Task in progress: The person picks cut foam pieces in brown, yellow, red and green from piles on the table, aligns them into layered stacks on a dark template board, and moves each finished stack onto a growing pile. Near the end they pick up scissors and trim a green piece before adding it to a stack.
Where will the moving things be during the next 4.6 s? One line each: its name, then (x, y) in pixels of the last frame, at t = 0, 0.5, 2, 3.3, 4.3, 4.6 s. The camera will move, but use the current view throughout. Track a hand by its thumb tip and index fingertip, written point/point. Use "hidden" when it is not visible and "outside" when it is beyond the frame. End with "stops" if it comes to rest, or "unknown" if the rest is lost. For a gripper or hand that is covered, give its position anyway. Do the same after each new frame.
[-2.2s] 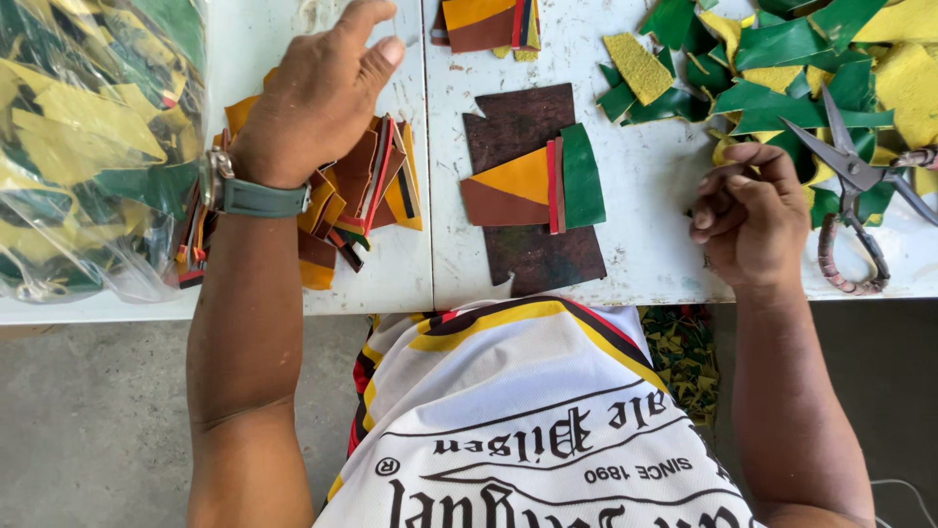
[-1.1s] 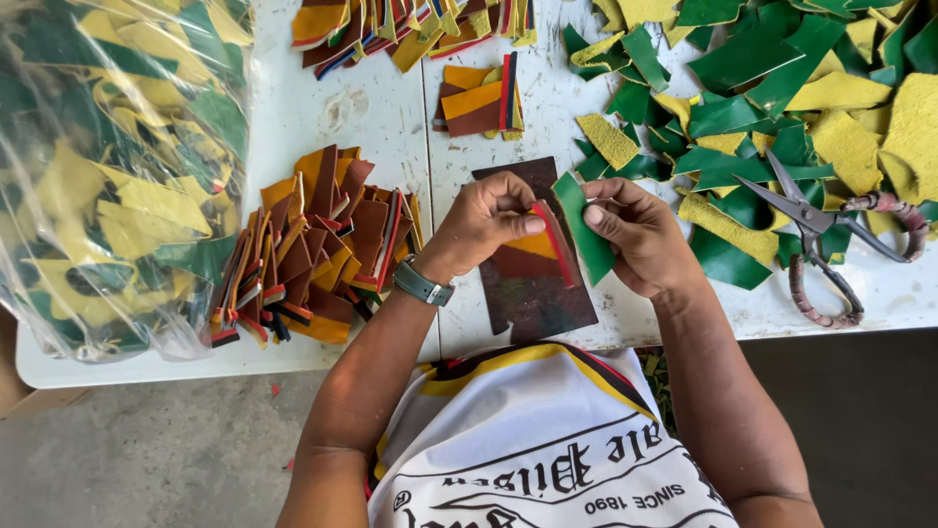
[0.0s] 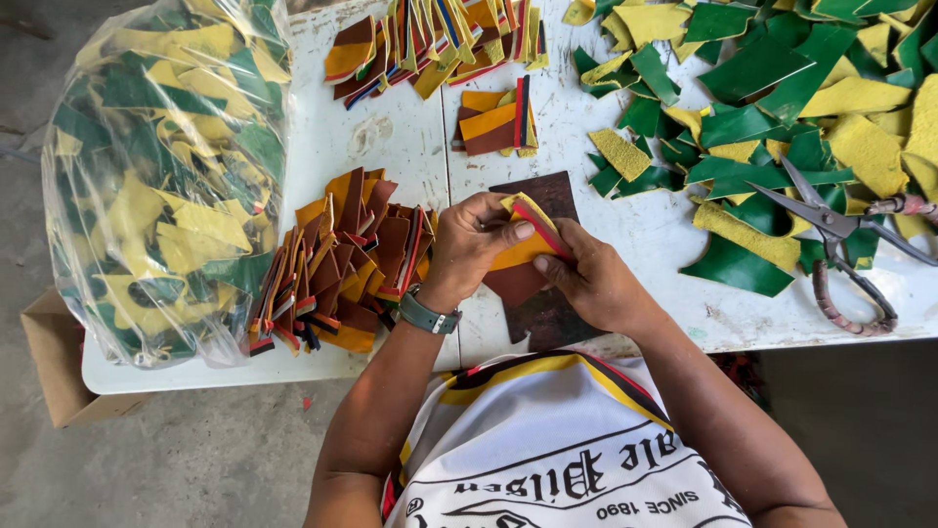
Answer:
wide brown and yellow piece with red stripe: (520, 257) (490, 197) (482, 119) stops
long green foam piece: (539, 216) (512, 166) hidden hidden hidden hidden
left hand: (527, 226)/(519, 203) (503, 169)/(494, 151) (268, 257)/(263, 248) (284, 320)/(267, 297) (385, 257)/(347, 229) (368, 221)/(355, 211)
right hand: (537, 260)/(535, 237) (544, 260)/(546, 218) (454, 303)/(442, 281) (478, 292)/(458, 244) (512, 303)/(505, 268) (511, 302)/(505, 267)

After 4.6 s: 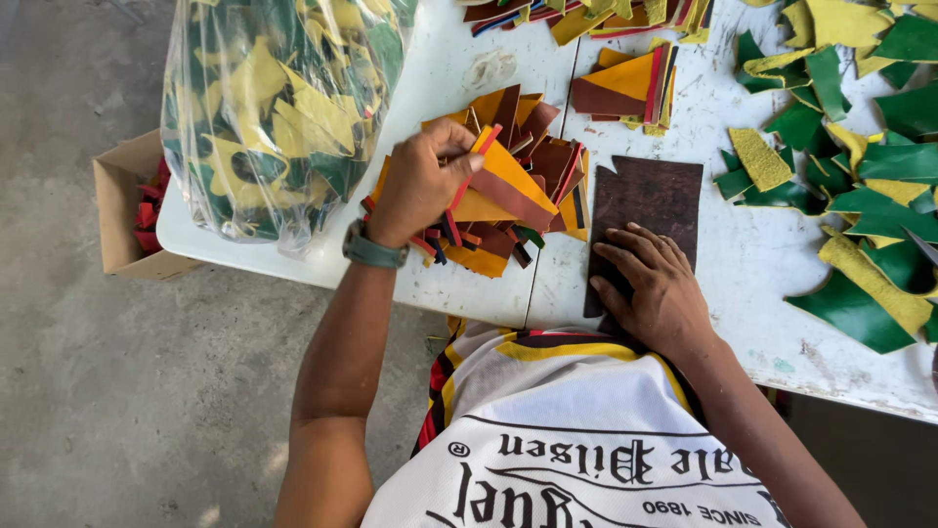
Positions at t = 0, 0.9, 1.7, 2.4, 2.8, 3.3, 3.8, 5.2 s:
narrow brown and yellow piece with red-orange stripe: (506, 183) (774, 177) (796, 175) (782, 192) (751, 203) (684, 196) (633, 224) (643, 242)
left hand: (483, 158)/(472, 144) (642, 254)/(641, 221) (629, 245)/(638, 226) (648, 253)/(646, 219) (661, 243)/(657, 211) (659, 200)/(657, 185) (621, 218)/(628, 202) (636, 225)/(646, 212)
right hand: (597, 281)/(600, 244) (740, 231)/(767, 183) (750, 228)/(773, 187) (749, 225)/(753, 210) (725, 232)/(724, 214) (665, 299)/(673, 264) (652, 344)/(670, 280) (653, 345)/(678, 300)

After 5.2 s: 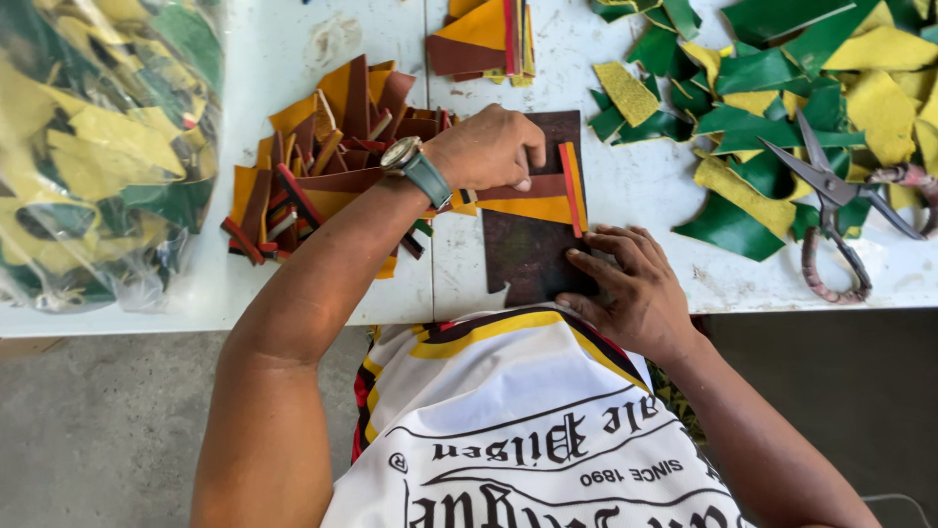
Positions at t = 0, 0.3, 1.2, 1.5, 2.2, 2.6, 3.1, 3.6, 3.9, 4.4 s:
small green foam piece: hidden hidden hidden hidden (666, 88) (667, 108) (622, 171) (594, 200) stops
left hand: (524, 182)/(531, 166) (520, 157)/(522, 124) (483, 212)/(504, 159) (493, 210)/(509, 153) (523, 267)/(530, 244) (527, 265)/(532, 244) (555, 267)/(564, 218) (554, 269)/(564, 222) (551, 271)/(563, 224) (462, 158)/(456, 123)
right hand: (560, 303)/(574, 253) (561, 297)/(576, 250) (565, 294)/(584, 251) (578, 293)/(595, 248) (676, 63)/(682, 49) (694, 69)/(702, 60) (630, 175)/(635, 168) (601, 209)/(607, 204) (603, 210)/(611, 200) (707, 222)/(709, 211)

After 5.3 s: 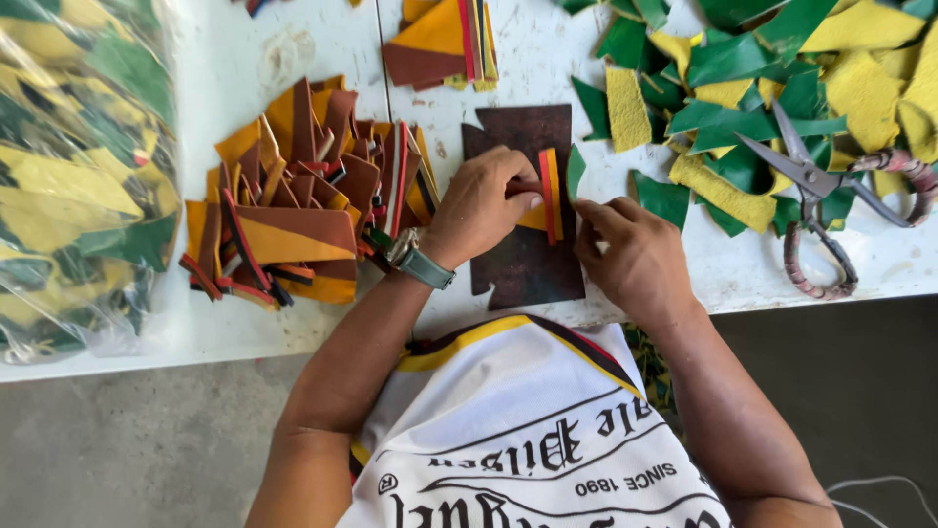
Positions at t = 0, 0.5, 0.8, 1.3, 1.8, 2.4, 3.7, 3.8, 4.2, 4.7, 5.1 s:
narrow brown and yellow piece with red-orange stripe: (533, 202) (525, 185) (478, 158) (429, 22) (435, 25) (417, 36) stops
small green foam piece: (575, 179) (540, 149) hidden hidden hidden hidden hidden hidden hidden hidden hidden
brown and yellow piece with red-black stripe: (293, 235) (293, 235) (293, 235) hidden hidden (287, 241) (519, 221) (518, 221) (514, 209) stops
left hand: (538, 200)/(527, 182) (517, 180)/(509, 166) (478, 151)/(453, 103) (452, 23)/outside (460, 17)/outside (271, 192)/(259, 161) (497, 254)/(465, 160) (496, 250)/(477, 158) (474, 244)/(464, 162) (471, 242)/(460, 158) (476, 234)/(471, 154)
right hand: (582, 226)/(581, 197) (587, 219)/(578, 186) (544, 208)/(540, 165) (468, 113)/(447, 75) (469, 105)/(451, 63) (439, 249)/(421, 213) (569, 222)/(582, 191) (560, 230)/(581, 175) (578, 306)/(604, 209) stops

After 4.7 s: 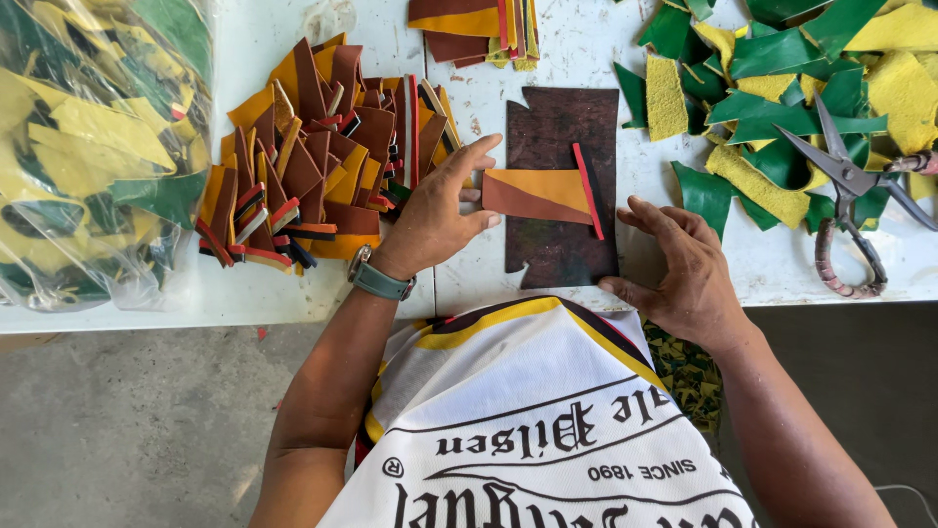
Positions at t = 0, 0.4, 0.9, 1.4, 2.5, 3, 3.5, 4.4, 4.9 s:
left hand: (500, 222)/(498, 135) (505, 214)/(509, 130) (500, 212)/(508, 129) (501, 210)/(500, 120) (521, 224)/(491, 123) (520, 220)/(494, 128) (516, 225)/(495, 138) (514, 223)/(496, 137) (498, 211)/(472, 121)
right hand: (604, 291)/(635, 197) (605, 289)/(634, 197) (604, 287)/(633, 198) (607, 286)/(623, 210) (635, 121)/(654, 62) outside outside outside unknown

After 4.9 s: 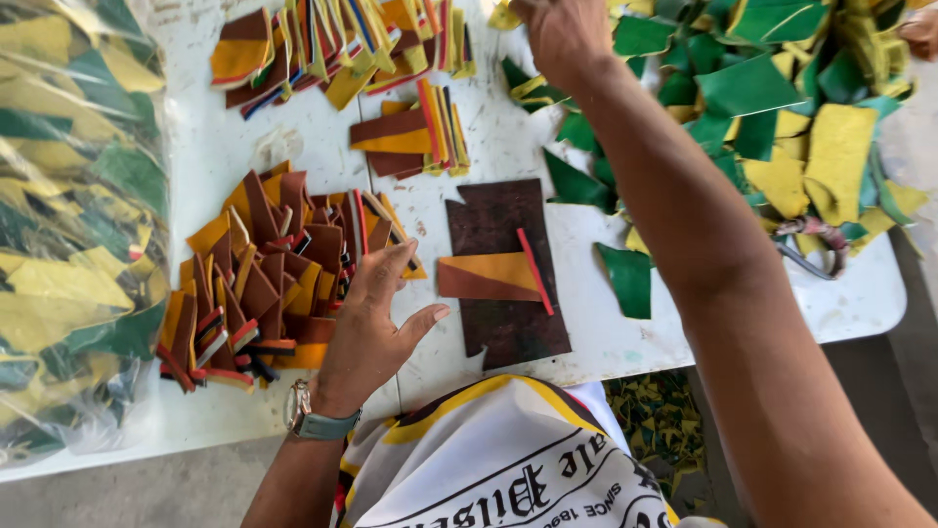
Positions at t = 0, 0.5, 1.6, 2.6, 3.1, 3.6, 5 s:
scissors with wrapped handles: (784, 238) (784, 238) outside (797, 128) (778, 218) (713, 204) (713, 204)
large green foam piece: (747, 85) hidden (705, 59) stops
pointed green foam piece: hidden hidden hidden (699, 141) (595, 153) (571, 223) (566, 225)
left hand: (446, 312)/(412, 239) (466, 313)/(451, 264) (719, 251)/(752, 159) (691, 148)/(683, 132) (578, 154)/(611, 110) (574, 208)/(595, 173) (561, 203)/(566, 182)

